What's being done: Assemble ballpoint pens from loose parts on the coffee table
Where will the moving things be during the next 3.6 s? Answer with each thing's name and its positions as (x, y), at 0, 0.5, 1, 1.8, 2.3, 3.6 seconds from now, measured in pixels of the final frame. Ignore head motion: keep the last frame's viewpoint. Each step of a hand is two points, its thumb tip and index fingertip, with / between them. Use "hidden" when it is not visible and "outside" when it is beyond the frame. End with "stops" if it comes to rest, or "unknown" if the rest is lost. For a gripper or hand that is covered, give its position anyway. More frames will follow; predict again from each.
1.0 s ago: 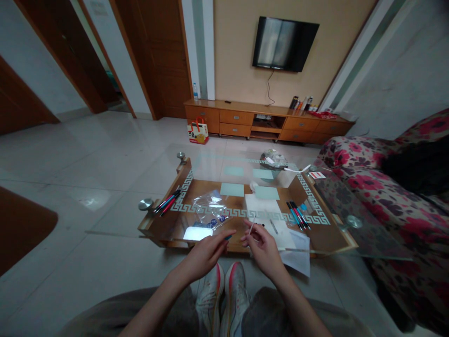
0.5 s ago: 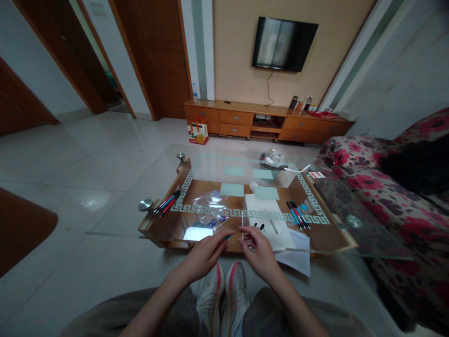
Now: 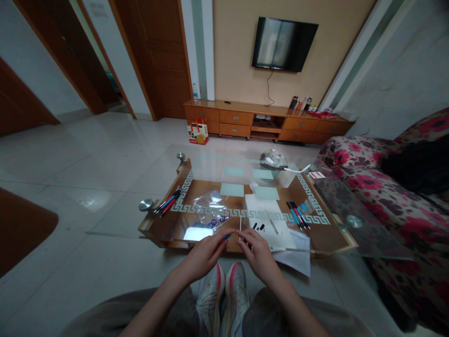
blue pen barrel: (227, 236) (225, 236) (225, 234) (232, 244) (224, 225) (231, 227)
left hand: (226, 243)/(235, 231) (225, 241)/(229, 233) (222, 242)/(231, 231) (222, 247)/(234, 244) (218, 233)/(225, 224) (235, 222)/(235, 212)
right hand: (241, 242)/(235, 233) (247, 239)/(242, 236) (246, 238)/(241, 233) (239, 241)/(235, 241) (246, 237)/(244, 231) (276, 226)/(273, 225)

